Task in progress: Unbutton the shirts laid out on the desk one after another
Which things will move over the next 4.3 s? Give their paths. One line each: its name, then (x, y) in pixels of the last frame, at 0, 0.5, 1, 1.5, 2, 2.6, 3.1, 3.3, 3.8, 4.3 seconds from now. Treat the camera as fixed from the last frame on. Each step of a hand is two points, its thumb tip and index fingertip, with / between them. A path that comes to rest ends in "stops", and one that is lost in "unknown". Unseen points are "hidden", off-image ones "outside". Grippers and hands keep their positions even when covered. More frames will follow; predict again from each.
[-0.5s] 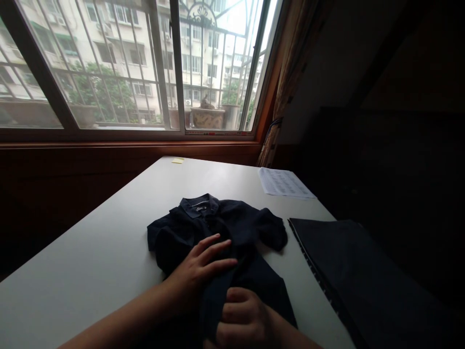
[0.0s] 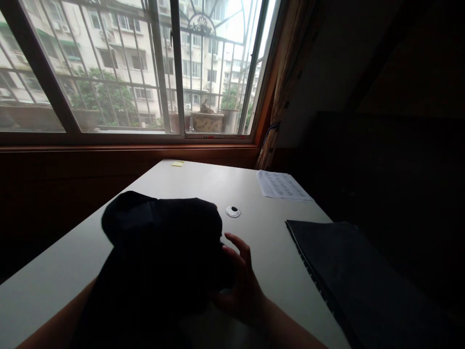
navy short-sleeved button-up shirt: (161, 264) (183, 277) (200, 276) (142, 251) (102, 233) (94, 237) (91, 235) (86, 239) stops
dark grey polo shirt with white trim: (363, 281) (363, 281) (363, 281) (363, 281) (363, 281) (363, 281) (363, 281) (363, 281) (378, 298) (362, 300)
right hand: (210, 291)/(226, 248) (219, 263)/(214, 257) (215, 278)/(207, 256) (218, 275)/(204, 270) (217, 278)/(203, 276) (216, 286)/(201, 289) (243, 242)/(239, 225) (279, 236)/(283, 220) (313, 252)/(317, 254) (314, 236)/(313, 242)

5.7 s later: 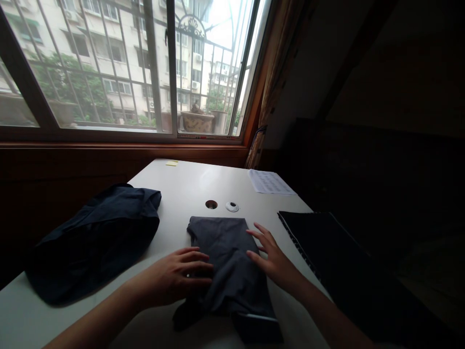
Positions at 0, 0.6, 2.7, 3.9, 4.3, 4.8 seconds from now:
dark grey polo shirt with white trim: (227, 269) (219, 281) (247, 245) (235, 275) (241, 280) (233, 252)
left hand: (200, 290)/(216, 286) (185, 253)/(187, 259) (160, 147)/(161, 145) outside (210, 242)/(219, 239) (208, 225)/(213, 222)
right hand: (250, 254)/(247, 235) (260, 282)/(249, 277) (298, 153)/(290, 154) (261, 331)/(262, 334) (227, 229)/(221, 225) (224, 226)/(222, 224)

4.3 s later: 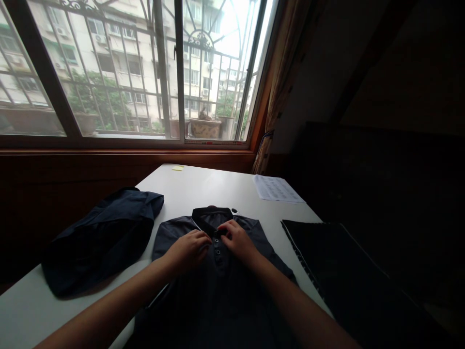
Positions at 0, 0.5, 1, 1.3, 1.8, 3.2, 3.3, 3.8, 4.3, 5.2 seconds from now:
dark grey polo shirt with white trim: (217, 289) (218, 278) (219, 268) (219, 263) (218, 263) (216, 267) stops
left hand: (206, 248)/(214, 246) (206, 231)/(212, 228) (218, 233)/(220, 232) (216, 232)/(216, 233) (214, 227)/(211, 232) (217, 231)/(213, 233) (217, 232)/(212, 234) (214, 226)/(212, 231) (215, 230)/(212, 235) (212, 230)/(218, 222)
right hand: (224, 236)/(218, 231) (222, 233)/(220, 231) (223, 233)/(220, 231) (225, 232)/(221, 225) (220, 234)/(215, 231) (221, 233)/(220, 236) (221, 233)/(219, 233) (218, 234)/(215, 232) (218, 234)/(215, 231) (227, 227)/(222, 226)

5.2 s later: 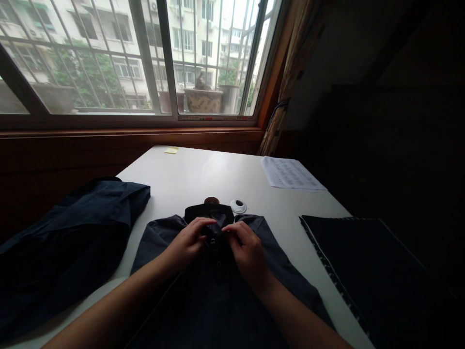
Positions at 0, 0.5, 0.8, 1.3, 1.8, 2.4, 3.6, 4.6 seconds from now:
left hand: (209, 237)/(217, 224) (209, 235)/(214, 234) (208, 230)/(210, 230) (210, 231)/(209, 238) (211, 236)/(212, 233) (213, 239)/(210, 244) stops
right hand: (230, 233)/(222, 233) (235, 228)/(230, 226) (237, 228)/(233, 224) (241, 226)/(237, 221) (238, 226)/(237, 222) (220, 247)/(217, 243) (219, 247)/(218, 247) (218, 247)/(220, 246)

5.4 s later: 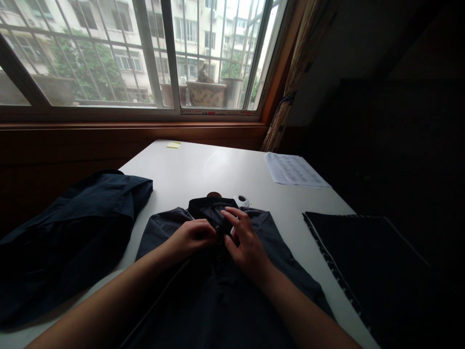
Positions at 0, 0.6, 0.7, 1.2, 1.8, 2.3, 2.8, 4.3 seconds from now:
left hand: (217, 241)/(216, 241) (211, 236)/(223, 228) (210, 241)/(226, 230) (213, 234)/(216, 235) (212, 233)/(215, 234) (209, 231)/(213, 233) (206, 225)/(211, 227) (220, 238)/(215, 242)
right hand: (229, 236)/(223, 213) (234, 233)/(225, 228) (235, 232)/(226, 227) (239, 228)/(231, 225) (240, 227)/(234, 223) (247, 219)/(244, 216) (245, 220)/(244, 214) (222, 252)/(225, 246)

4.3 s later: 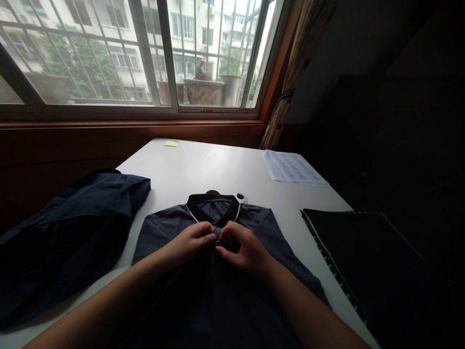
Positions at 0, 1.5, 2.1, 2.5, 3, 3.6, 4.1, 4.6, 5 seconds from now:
left hand: (218, 236)/(213, 240) (218, 241)/(217, 241) (218, 242)/(216, 243) (219, 243)/(218, 243) (218, 241)/(215, 239) (217, 244)/(212, 237) (213, 237)/(217, 234) (208, 238)/(214, 239) (204, 235)/(209, 236)
right hand: (220, 249)/(223, 243) (220, 245)/(221, 242) (222, 246)/(222, 243) (225, 240)/(226, 240) (223, 248)/(224, 243) (220, 248)/(214, 228) (225, 242)/(223, 242) (226, 236)/(225, 237) (225, 235)/(227, 235)

